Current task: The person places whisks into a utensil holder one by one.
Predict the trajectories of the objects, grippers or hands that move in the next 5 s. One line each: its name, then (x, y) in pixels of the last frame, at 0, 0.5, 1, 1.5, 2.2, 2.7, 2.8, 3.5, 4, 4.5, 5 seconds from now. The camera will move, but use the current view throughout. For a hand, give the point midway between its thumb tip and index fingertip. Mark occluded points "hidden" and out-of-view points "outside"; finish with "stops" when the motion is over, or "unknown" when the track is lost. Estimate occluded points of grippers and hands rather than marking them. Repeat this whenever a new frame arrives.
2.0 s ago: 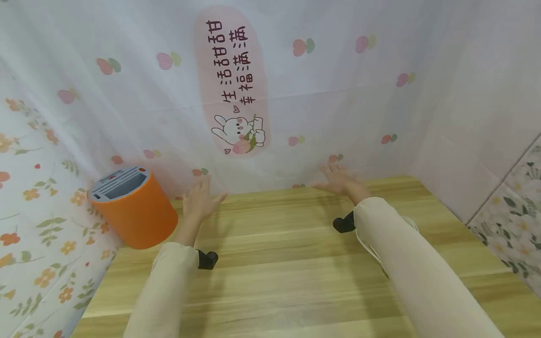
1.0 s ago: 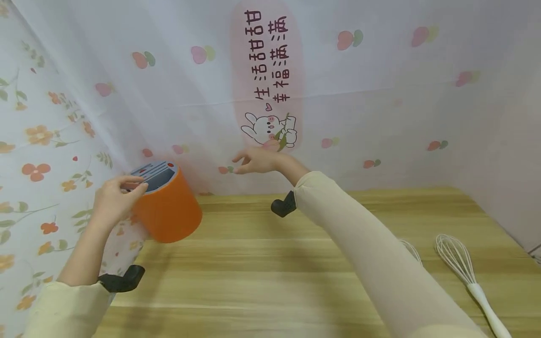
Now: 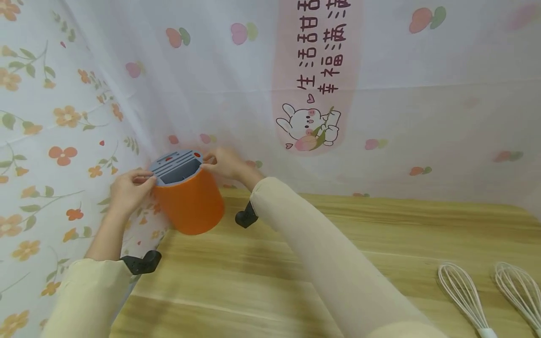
orange utensil holder: (188, 193) (188, 193) (204, 198) (231, 208) (289, 229) (331, 250) (337, 254) (379, 280) (394, 293) stops
left hand: (154, 176) (157, 177) (174, 182) (201, 189) (260, 206) (302, 225) (309, 228) (351, 255) (367, 269) stops
right hand: (203, 164) (201, 165) (219, 171) (247, 181) (313, 204) (363, 233) (371, 237) (436, 288) (474, 292) (515, 319) outside

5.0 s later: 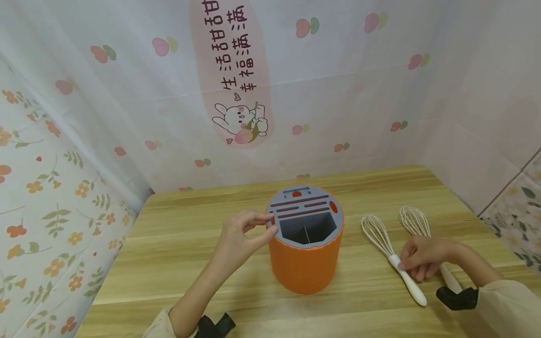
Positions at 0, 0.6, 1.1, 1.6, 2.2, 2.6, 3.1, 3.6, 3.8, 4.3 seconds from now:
white whisk: (392, 257) (392, 256) (381, 232) (361, 214) (301, 199) (269, 207) (277, 213) (280, 223) (281, 223) (291, 232)
right hand: (411, 271) (409, 270) (395, 248) (375, 233) (319, 218) (286, 222) (291, 228) (294, 237) (295, 238) (305, 232)

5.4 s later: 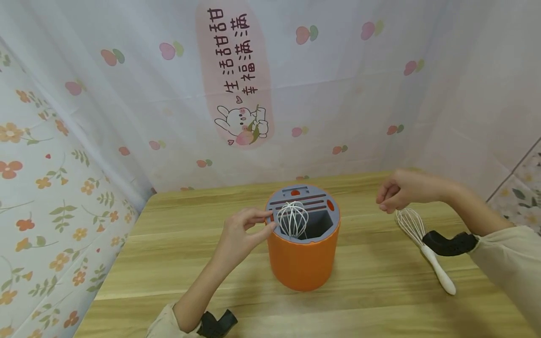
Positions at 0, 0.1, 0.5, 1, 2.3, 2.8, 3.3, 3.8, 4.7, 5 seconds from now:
white whisk: (423, 245) (423, 245) (423, 245) (423, 245) hidden (386, 223) (364, 209) (327, 186) (308, 206) (308, 209)
right hand: (384, 208) (393, 210) (424, 229) (446, 257) unknown

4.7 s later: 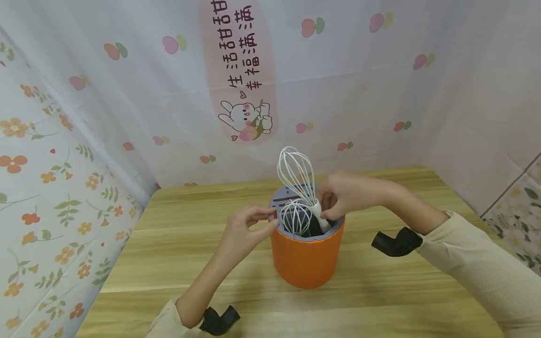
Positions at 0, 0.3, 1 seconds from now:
white whisk: (313, 204) (312, 207) (316, 220)

